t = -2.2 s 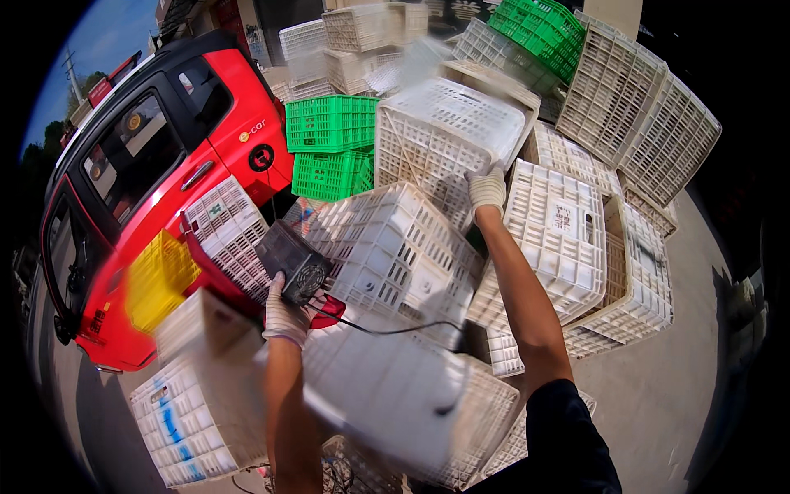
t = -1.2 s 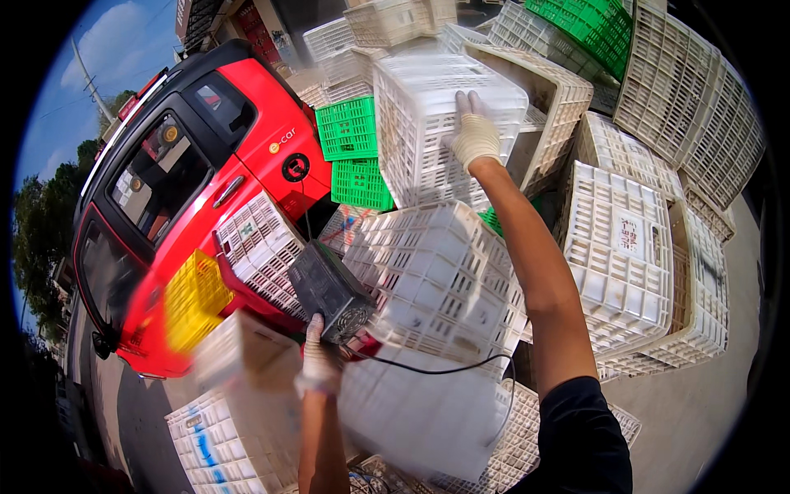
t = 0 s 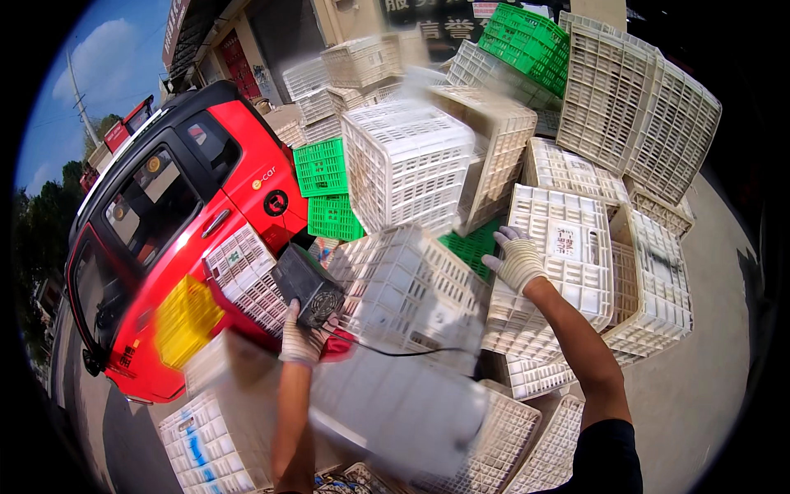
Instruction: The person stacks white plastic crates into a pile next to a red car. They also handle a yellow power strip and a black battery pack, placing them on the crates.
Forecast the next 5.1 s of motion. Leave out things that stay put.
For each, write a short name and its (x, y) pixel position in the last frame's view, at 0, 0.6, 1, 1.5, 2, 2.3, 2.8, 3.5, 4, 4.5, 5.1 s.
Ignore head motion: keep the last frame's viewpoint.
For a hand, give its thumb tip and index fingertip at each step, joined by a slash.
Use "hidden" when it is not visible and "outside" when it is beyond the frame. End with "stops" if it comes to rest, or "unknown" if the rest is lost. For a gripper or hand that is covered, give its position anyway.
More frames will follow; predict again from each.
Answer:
black battery pack with cord: (307, 284) (321, 147) (345, 136) (307, 232) (288, 302) (295, 300) (262, 284) (329, 274) (363, 265) (378, 255) (385, 262)
white slotted crate: (401, 294) (401, 294) (401, 294) (401, 294) (401, 294) (400, 297) (368, 298) (413, 292) (412, 292) (420, 295) (417, 301)
left hand: (294, 300)/(315, 294) (319, 142)/(333, 142) (344, 128)/(355, 130) (289, 241)/(311, 237) (273, 316)/(290, 311) (284, 317)/(294, 311) (244, 304)/(262, 294) (317, 288)/(329, 281) (365, 267)/(370, 267) (390, 267)/(388, 288) (394, 304)/(396, 304)
right hand: (488, 259)/(499, 235) (482, 261)/(494, 240) (484, 261)/(496, 240) (489, 253)/(501, 230) (439, 225)/(456, 207) (407, 222)/(417, 219) (348, 226)/(357, 217) (484, 253)/(483, 252) (466, 265)/(487, 255) (465, 277)/(484, 270) (469, 288)/(478, 282)

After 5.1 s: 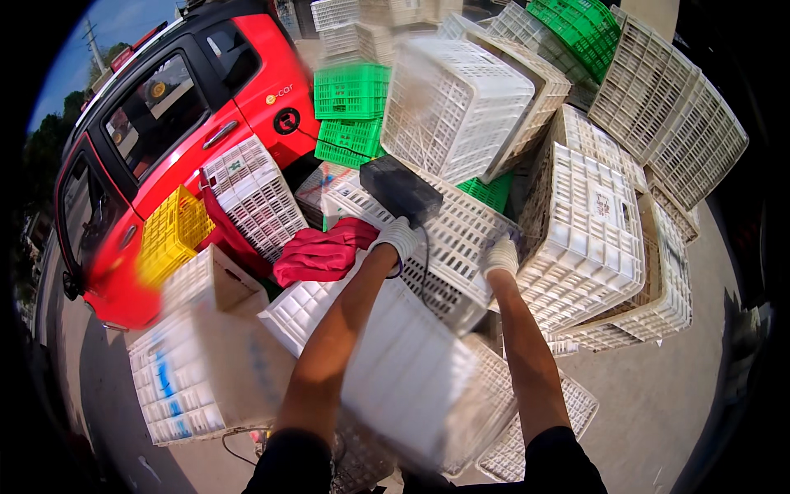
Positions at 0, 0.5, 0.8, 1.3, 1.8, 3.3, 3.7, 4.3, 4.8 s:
white slotted crate: (432, 241) (435, 246) (441, 252) (442, 264) stops
dirty white crate with red patch: hidden hidden hidden hidden hidden (652, 455) (652, 455) (611, 438) (632, 441)
left hand: (413, 237)/(413, 238) (416, 328)/(422, 306) (376, 397)/(380, 379) (377, 456)/(381, 452) (362, 491)/(366, 479) (562, 490)/(577, 473) (597, 489)/(597, 476) (567, 468)/(553, 464) (595, 450)/(584, 450)
right hand: (491, 235)/(500, 231) (473, 261)/(485, 246) (469, 266)/(479, 252) (477, 310)/(488, 294) (490, 416)/(501, 402) unknown

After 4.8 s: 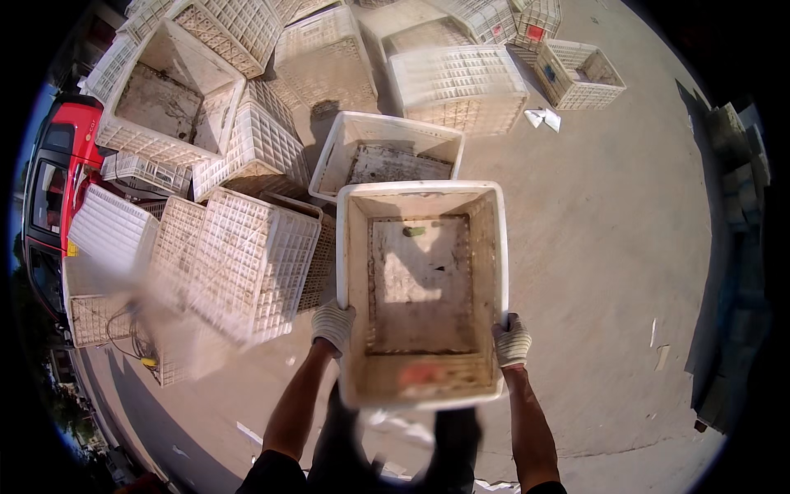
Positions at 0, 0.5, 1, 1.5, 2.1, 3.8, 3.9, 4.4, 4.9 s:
dirty white crate with red patch: (422, 294) (378, 201) (329, 144) stops
left hand: (351, 304)/(341, 304) (282, 185)/(279, 176) (266, 133)/(273, 133) (341, 225)/(338, 223) (345, 294)/(346, 290) (456, 155)/(449, 153) (460, 142)/(452, 143) (477, 154)/(470, 157) (470, 113)/(478, 126)
right hand: (497, 325)/(504, 319) (483, 208)/(495, 182) (453, 152)/(458, 159) (494, 180)/(497, 183) (454, 174)/(453, 179) (525, 77)/(528, 78) (505, 51)/(506, 50) (450, 5)/outside (401, 18)/(401, 15)

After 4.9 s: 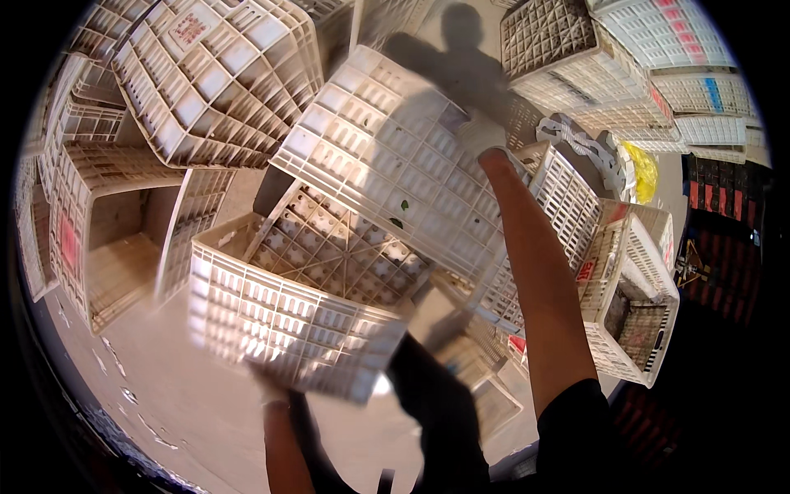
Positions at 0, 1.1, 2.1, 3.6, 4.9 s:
white ribbed crate: (294, 321) (344, 456) hidden hidden (673, 154)
dirty white ribbed crate: (395, 161) (395, 208) (490, 185) (414, 171) (410, 153)
left hand: (244, 359)/(263, 349) outside unknown
right hand: (447, 118)/(467, 108) (501, 228)/(495, 226) (548, 291)/(533, 290) (473, 229)/(456, 223) (452, 201)/(431, 195)

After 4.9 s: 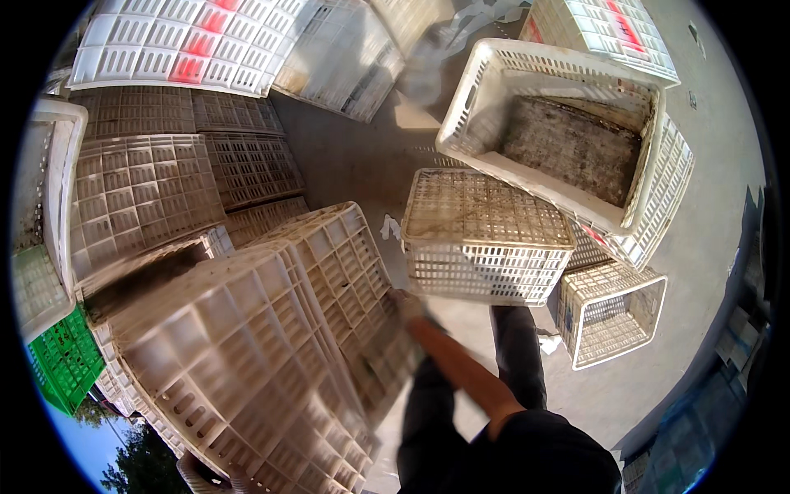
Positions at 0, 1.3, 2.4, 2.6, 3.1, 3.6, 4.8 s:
white ribbed crate: (241, 370) (276, 297) (350, 186) stops
dirty white ribbed crate: (352, 296) (406, 232) (413, 157) stops
white perforated crate: (485, 237) (485, 237) (485, 237) (485, 237) (523, 204) (552, 245) (177, 306)
white crate with red lettering: (555, 133) (555, 133) (555, 133) (555, 133) (521, 99) (543, 108) hidden
left hand: (225, 457)/(191, 448) (256, 388)/(213, 365) (453, 232)/(454, 207) (470, 252)/(464, 252) (502, 244)/(498, 241) (525, 313)/(522, 296) (183, 210)/(198, 209)
right hand: (393, 288)/(387, 293) (440, 255)/(436, 257) (571, 232)/(584, 217) (587, 175)/(601, 162) (586, 142)/(594, 138) (615, 121)/(620, 113) unknown

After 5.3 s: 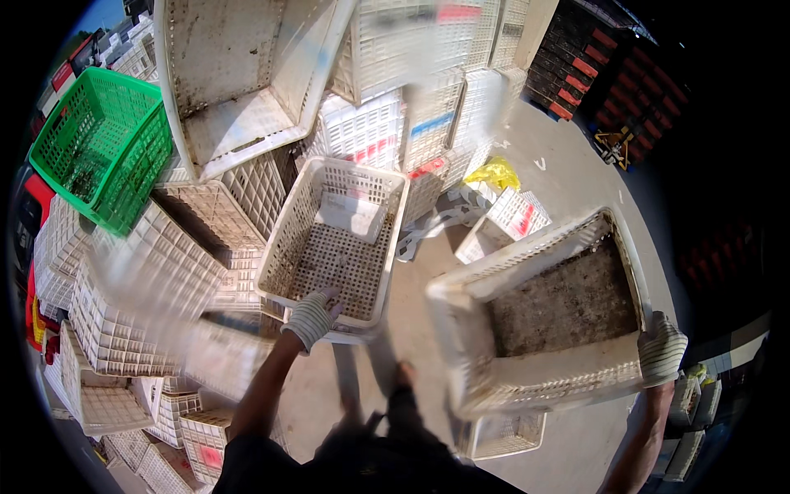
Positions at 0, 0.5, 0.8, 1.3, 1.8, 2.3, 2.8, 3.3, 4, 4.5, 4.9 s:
white perforated crate: (333, 241) (371, 250) stops
white crate with red lettering: (543, 315) (310, 162) (242, 210) (271, 224) (326, 219) stops
white crate with red stripe and H mark: (504, 226) (504, 226) (504, 226) (504, 226) (504, 226) (504, 226) (504, 226) (523, 224) (469, 278) (444, 292) (444, 292)
beige-white crate with red patch: (533, 324) (533, 324) (533, 324) (533, 324) (533, 324) (533, 324) (519, 346) (523, 330) (563, 320) (503, 301) (462, 321)
left hand: (343, 306)/(338, 287) (278, 265)/(289, 263) (284, 316)/(286, 320) (327, 351)/(321, 337) (275, 365)/(268, 346) (380, 378)/(385, 369) (478, 268)/(472, 267) (507, 235)/(506, 236) (483, 289)/(480, 283) (437, 354)/(441, 363) (404, 336)/(403, 347)
right hand: (653, 332)/(654, 322) (556, 166)/(539, 102) (266, 193)/(244, 179) (316, 164)/(306, 160) (389, 192)/(371, 177) (472, 303)/(480, 292) (524, 375)/(537, 383) (534, 353)/(537, 355) (597, 319)/(597, 321) (556, 298)/(550, 298) (510, 310)/(503, 312)

